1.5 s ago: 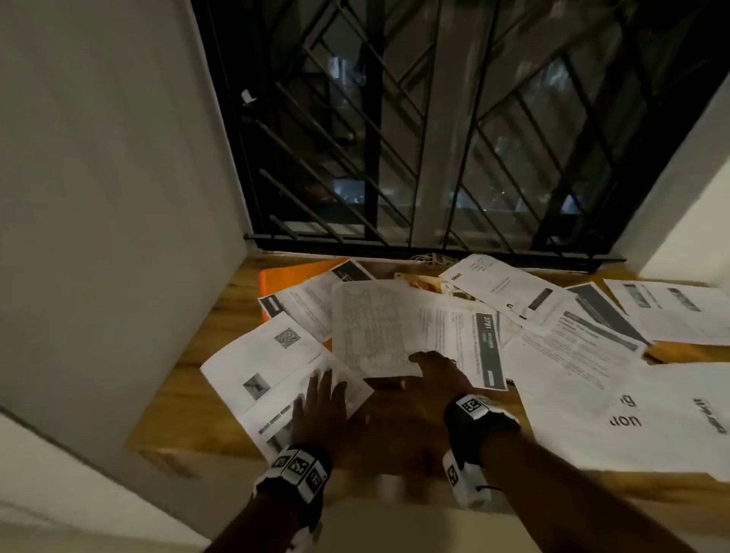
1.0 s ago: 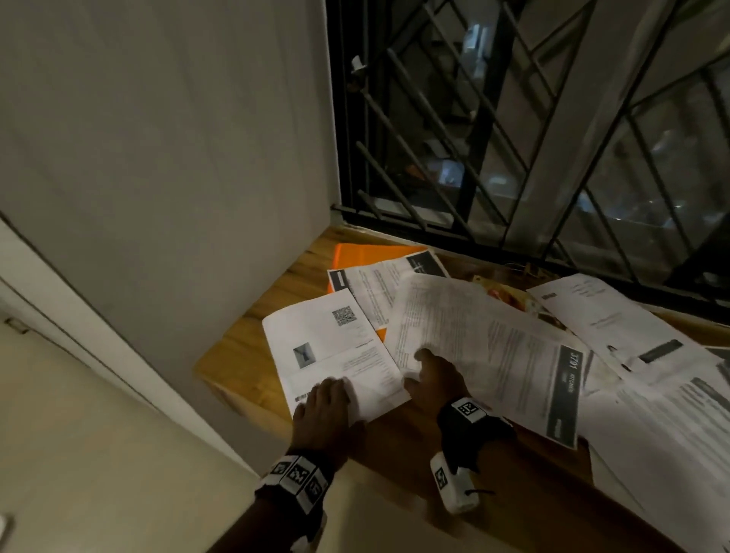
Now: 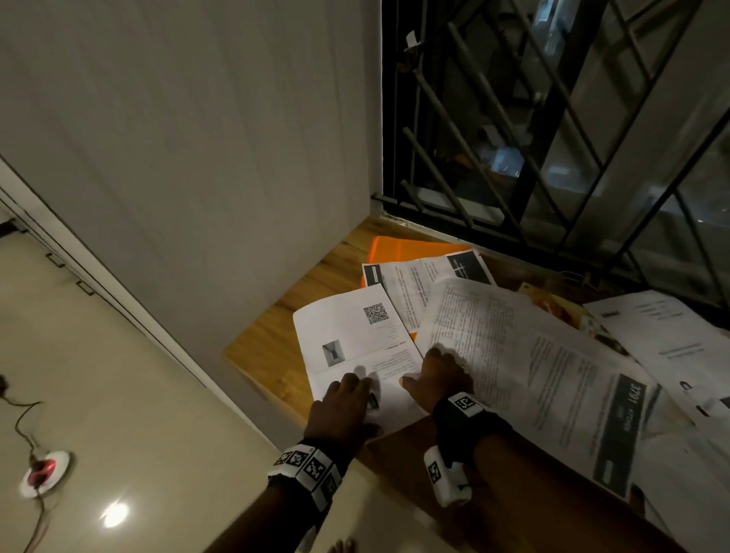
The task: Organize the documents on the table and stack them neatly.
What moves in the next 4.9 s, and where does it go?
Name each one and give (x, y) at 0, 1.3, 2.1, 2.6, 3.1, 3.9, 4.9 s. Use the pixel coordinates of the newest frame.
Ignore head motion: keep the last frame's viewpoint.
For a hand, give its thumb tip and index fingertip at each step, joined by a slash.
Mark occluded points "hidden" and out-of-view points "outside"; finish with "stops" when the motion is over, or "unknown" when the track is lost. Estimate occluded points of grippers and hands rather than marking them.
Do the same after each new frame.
sheet with QR code and photos: (358, 360) (361, 342) (341, 379) (342, 385) (345, 384) (349, 380) (339, 380)
sheet with dense printed table: (472, 340) (472, 340) (472, 340) (463, 346) (464, 346) (454, 350) (410, 291)
left hand: (381, 429)/(371, 376) (313, 330)/(316, 335) (314, 389)/(296, 356) (316, 395)/(319, 358) (318, 396)/(319, 361) (326, 390)/(322, 357) (301, 386)/(292, 352)
right hand: (401, 377)/(429, 358) (418, 339)/(433, 324) (488, 344)/(492, 343) (481, 346)/(530, 335) (482, 340)/(537, 333) (508, 327)/(510, 333) (442, 266)/(445, 255)

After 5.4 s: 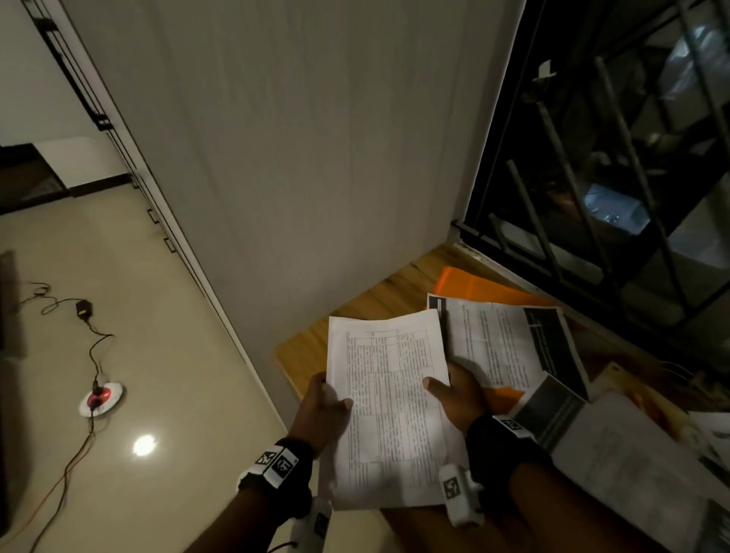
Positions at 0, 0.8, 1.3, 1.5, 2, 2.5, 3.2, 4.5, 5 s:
sheet with dense printed table: (388, 407) (385, 339) (338, 392) (338, 408) (344, 417) (340, 429) (343, 434) hidden hidden
2945 Bedroom sheet: (504, 344) (504, 344) (515, 347) (505, 345) (499, 347) (423, 379) (405, 384) (352, 406) (412, 359)
left hand: (350, 399)/(337, 378) (358, 365)/(352, 342) (314, 403)/(314, 394) (310, 411)/(306, 398) (319, 424)/(297, 400) (321, 422)/(299, 394) (325, 427)/(308, 398) (332, 425)/(319, 390) (391, 391)/(384, 362)
right hand: (426, 380)/(421, 358) (420, 356)/(421, 334) (450, 342)/(444, 336) (452, 350)/(452, 353) (431, 373)/(433, 364) (342, 369)/(352, 374) (401, 343)/(408, 325) (393, 350)/(387, 343) (464, 342)/(461, 321)

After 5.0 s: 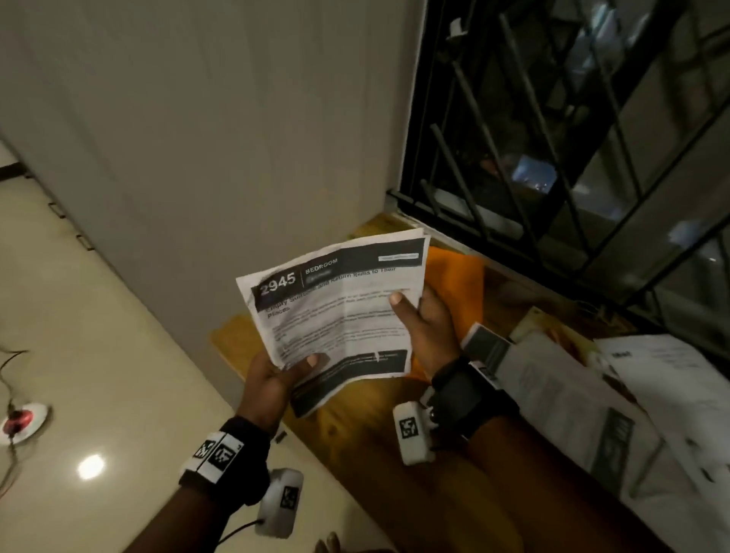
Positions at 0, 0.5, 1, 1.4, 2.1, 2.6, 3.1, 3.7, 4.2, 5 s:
2945 Bedroom sheet: (340, 319) (357, 334) (330, 353) (327, 371) (332, 381) (340, 393) (342, 398) (345, 393) (337, 402) hidden
3791 Kitchen sheet: (553, 405) (553, 405) (537, 425) (526, 422) (489, 438) (500, 432) (486, 415) (480, 395) (430, 366) (371, 373)
left hand: (324, 355)/(316, 329) (332, 359)/(331, 345) (310, 374)/(311, 363) (301, 387)/(301, 377) (306, 401)/(305, 395) (308, 404)/(307, 397) (310, 406)/(310, 396) (309, 402)/(313, 391) (306, 376)/(315, 378) (327, 386)/(334, 362)
right hand: (393, 299)/(390, 280) (419, 351)/(412, 337) (442, 432)/(443, 399) (444, 448)/(453, 389) (560, 452)/(620, 436) (608, 429)/(601, 423) (573, 403)/(563, 390) (532, 399)/(529, 389) (479, 358)/(476, 342) (412, 367)/(405, 348)

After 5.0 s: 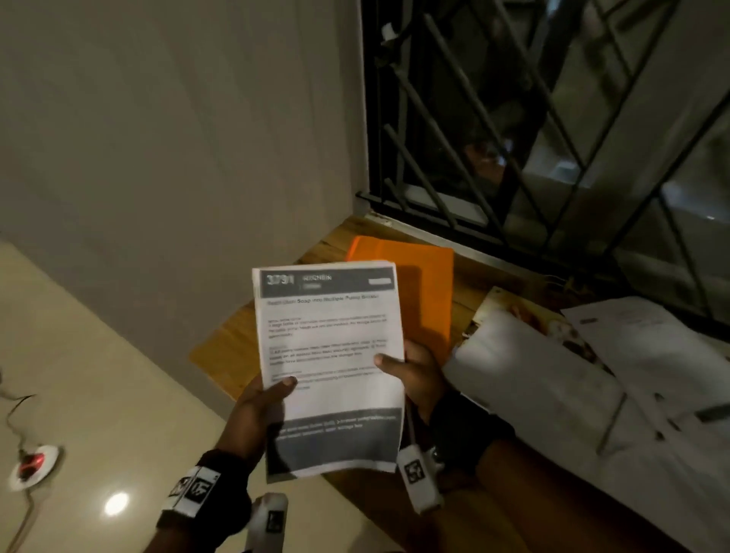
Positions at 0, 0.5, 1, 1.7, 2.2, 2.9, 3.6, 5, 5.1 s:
3791 Kitchen sheet: (332, 367) (391, 309) (440, 341) outside outside outside outside hidden hidden
sheet with blue and yellow rows: (542, 388) (542, 388) (542, 388) (523, 376) (527, 385) (492, 408) (489, 391) (580, 451) (581, 455)
left hand: (296, 385)/(303, 362) (365, 337)/(368, 305) (402, 343)/(415, 328) (500, 387)/(508, 385) (527, 380)/(551, 329) (487, 379)/(494, 378) (500, 350)/(511, 349) (530, 407)/(558, 402) (527, 411)/(558, 406)
right hand: (379, 357)/(372, 340) (463, 348)/(465, 326) (478, 392)/(485, 378) outside outside outside outside (584, 521)/(614, 524) (589, 533)/(611, 530)

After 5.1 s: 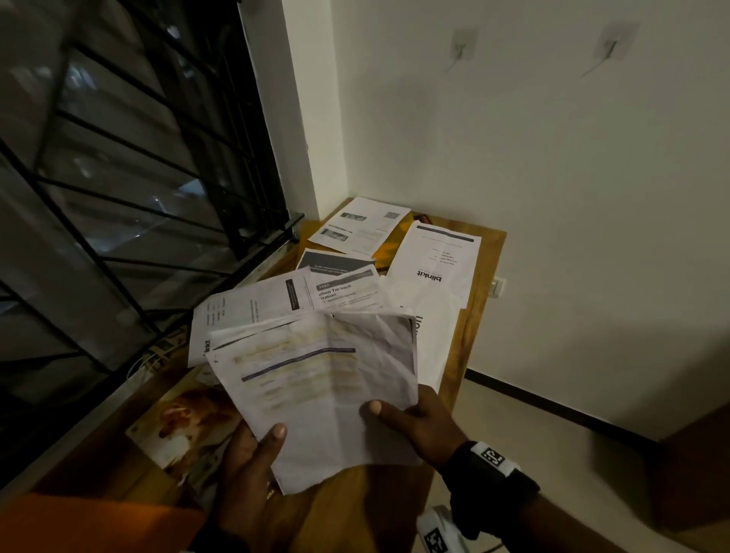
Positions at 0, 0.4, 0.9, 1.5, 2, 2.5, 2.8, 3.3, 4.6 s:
sheet with blue and yellow rows: (325, 393) (363, 406) (428, 382) (461, 354) (457, 354) (450, 350) (448, 353) (445, 354) hidden
blinkit sheet with illustration: (249, 309) (249, 309) (249, 309) (264, 306) (270, 305) (349, 303) (351, 325) (344, 329) (411, 298)
left hand: (283, 426)/(283, 399) (318, 419)/(312, 393) (349, 383)/(347, 375) (333, 319)/(295, 303) (314, 313)/(304, 293) (338, 343)/(347, 346) (317, 369)/(324, 367) (328, 362)/(284, 335) (370, 340)/(359, 313)
right hand: (371, 401)/(366, 386) (399, 395)/(399, 386) (460, 374)/(461, 372) (490, 346)/(488, 344) (488, 346)/(487, 345) (479, 340)/(480, 339) (471, 342)/(472, 343) (471, 341)/(472, 343) (441, 308)/(435, 296)

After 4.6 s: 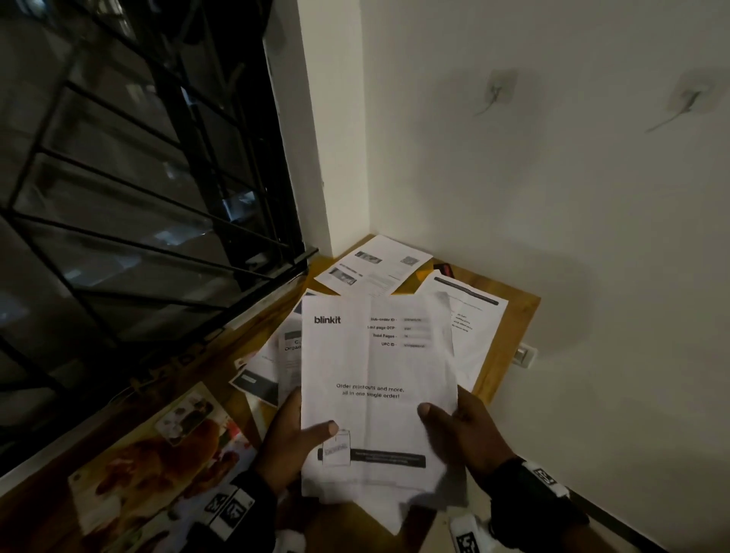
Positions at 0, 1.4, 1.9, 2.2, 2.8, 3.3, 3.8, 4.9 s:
blinkit sheet with illustration: (379, 393) (430, 430) (462, 449) (449, 457) (447, 463) (461, 398) hidden hidden
Curtain Tie-back Organization sheet: (291, 356) (330, 391) (328, 390) (329, 384) (330, 399) (387, 446) (338, 405) (366, 408)
left hand: (333, 427)/(328, 389) (323, 386)/(284, 386) (316, 393)/(268, 375) (299, 393)/(291, 379) (291, 406)/(296, 382) (338, 438)/(339, 404) (302, 431)/(296, 393) (325, 438)/(323, 408)
right hand: (422, 404)/(421, 385) (473, 430)/(469, 432) (506, 456)/(505, 459) (498, 454)/(494, 462) (488, 457)/(485, 456) (440, 440)/(437, 431) (390, 432)/(388, 405) (406, 422)/(403, 422)

